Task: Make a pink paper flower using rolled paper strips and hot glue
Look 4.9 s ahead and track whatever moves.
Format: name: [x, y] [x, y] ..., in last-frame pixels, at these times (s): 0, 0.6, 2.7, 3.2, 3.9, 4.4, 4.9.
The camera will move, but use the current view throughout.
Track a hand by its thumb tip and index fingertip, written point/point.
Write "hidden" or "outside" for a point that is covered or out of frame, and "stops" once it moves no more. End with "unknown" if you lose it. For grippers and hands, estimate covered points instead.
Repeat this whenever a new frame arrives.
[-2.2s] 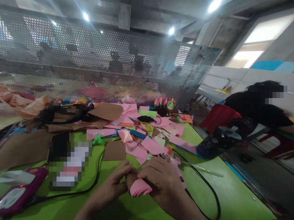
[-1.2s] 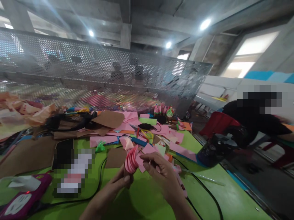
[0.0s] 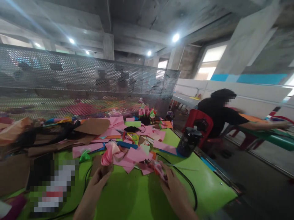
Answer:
pink paper swirl on a brown cone: [107, 160] [107, 167] [108, 169] stops
small packet of pale peach clay: [113, 147] [113, 147] [113, 147] [113, 147] [113, 147] [113, 145] [113, 140]
left hand: [110, 170]/[108, 166] [106, 183]/[106, 179] unknown
right hand: [164, 179]/[161, 163] [170, 171]/[167, 162] unknown

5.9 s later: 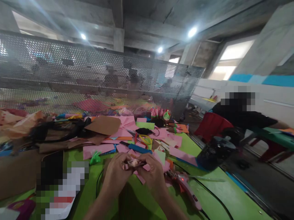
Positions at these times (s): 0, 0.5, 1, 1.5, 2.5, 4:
left hand: [130, 165]/[131, 165] [136, 163]/[137, 159] [135, 163]/[135, 160] [135, 163]/[136, 162] [134, 164]/[140, 163] [132, 165]/[135, 169]

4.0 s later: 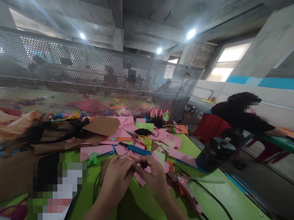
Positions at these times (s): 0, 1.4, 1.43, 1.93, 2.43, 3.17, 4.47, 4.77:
small packet of pale peach clay: [134, 165] hidden hidden [107, 147] [111, 150] stops
tiny pale clay ball: hidden hidden hidden [141, 156] [129, 152] [122, 154] [124, 154] [125, 154]
left hand: [131, 167]/[134, 171] [135, 164]/[136, 166] [133, 163]/[135, 165] [106, 151]/[106, 142] [125, 151]/[130, 155] [121, 149]/[122, 159] [122, 151]/[121, 155] [124, 154]/[122, 156]
right hand: [136, 165]/[136, 164] [143, 163]/[144, 161] [144, 162]/[146, 160] [140, 158]/[141, 153] [128, 153]/[129, 151] [127, 157]/[127, 154] stops

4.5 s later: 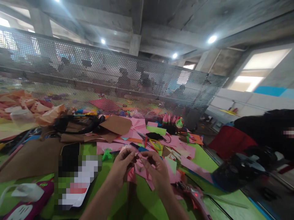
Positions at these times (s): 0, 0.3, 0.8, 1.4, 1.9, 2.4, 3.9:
left hand: [136, 152]/[134, 155] [139, 156]/[136, 157] [139, 155]/[137, 156] [140, 156]/[138, 154] [141, 156]/[139, 160] [141, 157]/[141, 158] unknown
right hand: [143, 159]/[142, 156] [142, 159]/[142, 155] [142, 160]/[140, 156] [141, 160]/[140, 156] [140, 160]/[140, 156] [140, 160]/[138, 158] [107, 161]/[109, 140]

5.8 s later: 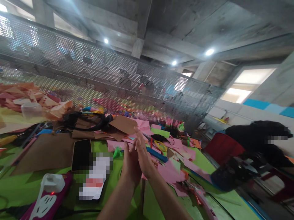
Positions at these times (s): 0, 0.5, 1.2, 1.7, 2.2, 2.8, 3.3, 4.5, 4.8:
pink paper swirl on a brown cone: [143, 183] [143, 183] [143, 183] [143, 183] [145, 173] [147, 162] [152, 165] stops
tiny pale clay ball: hidden hidden [136, 152] [144, 153] [162, 150] [164, 151] [164, 152] [162, 153] [161, 152]
left hand: [129, 142]/[139, 137] [129, 140]/[138, 131] [126, 139]/[137, 136] [134, 139]/[144, 137] [151, 175]/[142, 176] [158, 170]/[152, 160] [163, 174]/[158, 157] stops
right hand: [137, 141]/[138, 127] [131, 142]/[132, 127] [139, 152]/[136, 150] [146, 153]/[145, 153] [162, 150]/[161, 149] [166, 153]/[164, 150] [166, 153]/[164, 150] [164, 154]/[161, 153] [165, 153]/[160, 149]

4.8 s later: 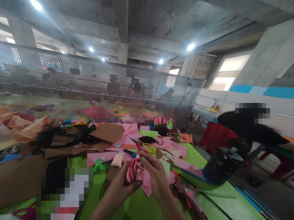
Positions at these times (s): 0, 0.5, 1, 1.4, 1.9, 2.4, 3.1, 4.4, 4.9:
left hand: [142, 180]/[139, 163] [144, 182]/[140, 162] [141, 181]/[139, 163] [139, 188]/[143, 171] [139, 188]/[144, 175] [139, 189]/[144, 176] [145, 194]/[143, 166] [140, 181]/[138, 164] [145, 188]/[139, 165]
right hand: [140, 158]/[138, 154] [139, 159]/[139, 160] [142, 160]/[140, 150] [140, 161]/[138, 160] [140, 163]/[136, 156] [139, 164]/[136, 158] [138, 162]/[138, 159] [139, 160]/[138, 160] [141, 159]/[139, 156]

